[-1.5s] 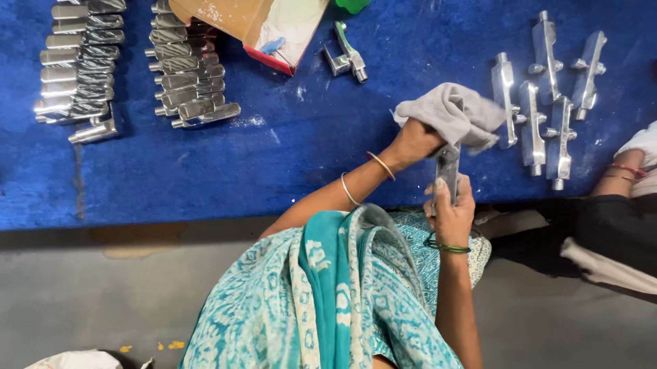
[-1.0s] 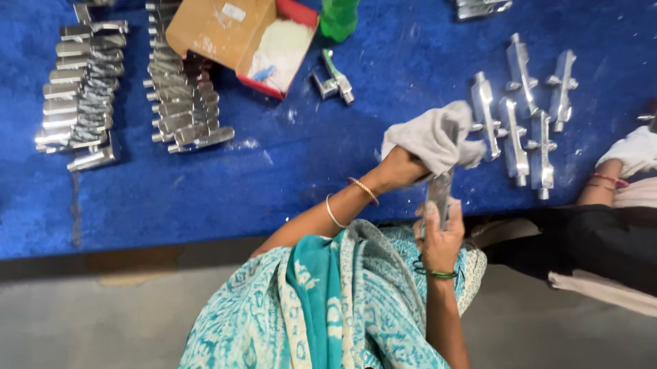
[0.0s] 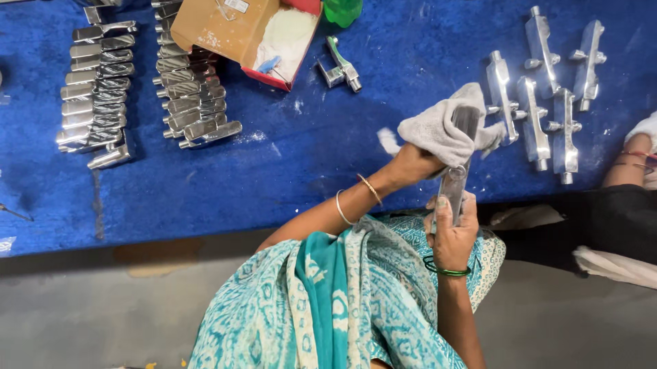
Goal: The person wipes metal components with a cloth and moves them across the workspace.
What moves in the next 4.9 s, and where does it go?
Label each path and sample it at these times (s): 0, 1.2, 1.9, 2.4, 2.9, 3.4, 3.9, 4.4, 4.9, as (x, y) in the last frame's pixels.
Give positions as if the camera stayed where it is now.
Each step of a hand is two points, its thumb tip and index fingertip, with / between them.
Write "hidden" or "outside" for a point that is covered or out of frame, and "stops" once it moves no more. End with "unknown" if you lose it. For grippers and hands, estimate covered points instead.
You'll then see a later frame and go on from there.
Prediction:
light grey cloth: (443, 127) (421, 175) (442, 113) (442, 115) (448, 130) (442, 120) (444, 124) (444, 123) (442, 142)
long chrome faucet body: (455, 169) (480, 140) (454, 165) (454, 166) (451, 162) (454, 172) (443, 173) (454, 177) (462, 174)
left hand: (454, 142)/(455, 133) (426, 170)/(431, 161) (449, 113)/(453, 108) (448, 117)/(452, 106) (446, 119)/(450, 108) (449, 120)/(451, 112) (434, 113)/(447, 109) (456, 117)/(459, 120) (462, 167)/(466, 153)
right hand: (442, 200)/(445, 197) (478, 168)/(466, 160) (444, 198)/(439, 201) (442, 205)/(439, 202) (437, 211)/(427, 209) (438, 211)/(454, 206) (426, 218)/(421, 214) (433, 211)/(447, 216) (443, 209)/(459, 214)

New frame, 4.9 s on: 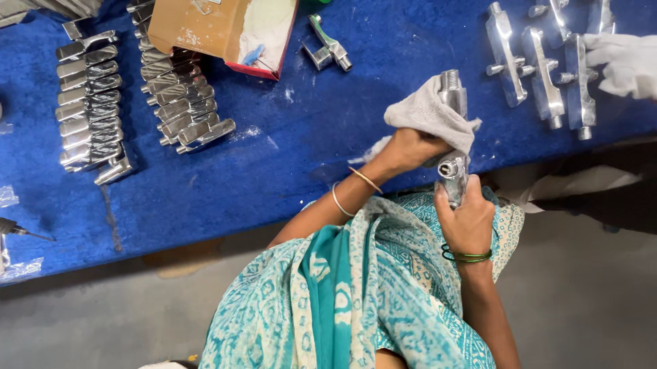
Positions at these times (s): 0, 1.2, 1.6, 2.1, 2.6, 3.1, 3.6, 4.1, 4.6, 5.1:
light grey cloth: (429, 116) (421, 115) (418, 123) (421, 162) (410, 154) (390, 168) (383, 162) (389, 172) (364, 170) (335, 103)
long chrome faucet body: (453, 147) (479, 129) (457, 113) (451, 178) (399, 180) (435, 176) (440, 200) (432, 187) (474, 179) (352, 158)
left hand: (452, 139)/(456, 123) (421, 133)/(427, 120) (428, 132)/(437, 125) (443, 168)/(446, 170) (418, 170)/(417, 174) (403, 186)/(404, 177) (391, 183)/(399, 177) (400, 186)/(410, 177) (375, 158)/(385, 156) (338, 105)/(345, 105)
right hand: (437, 186)/(455, 189) (460, 175)/(465, 183) (492, 171)/(497, 160) (491, 135)/(511, 128) (403, 178)/(404, 172) (456, 143)/(468, 139) (460, 138)/(468, 133) (441, 144)/(451, 141) (537, 147)/(540, 149) (403, 178)/(378, 151)

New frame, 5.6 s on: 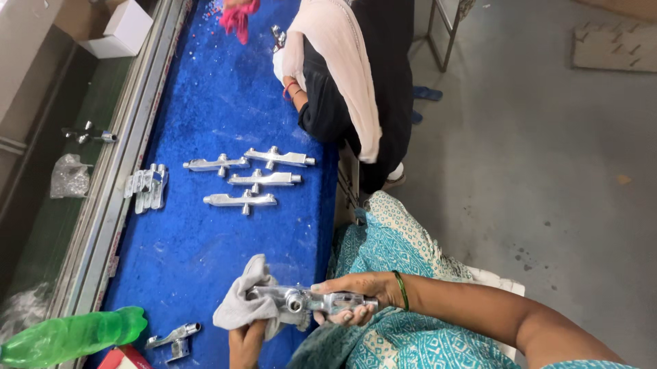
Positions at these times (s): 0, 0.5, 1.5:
light grey cloth: (249, 298) (266, 266) (311, 233)
long chrome faucet body: (311, 300) (320, 280) (346, 242)
left hand: (264, 312)/(257, 289) (266, 275)/(262, 261) (307, 226)/(307, 220)
right hand: (318, 285)/(327, 319) (329, 286)/(329, 291) (356, 264)/(354, 241)

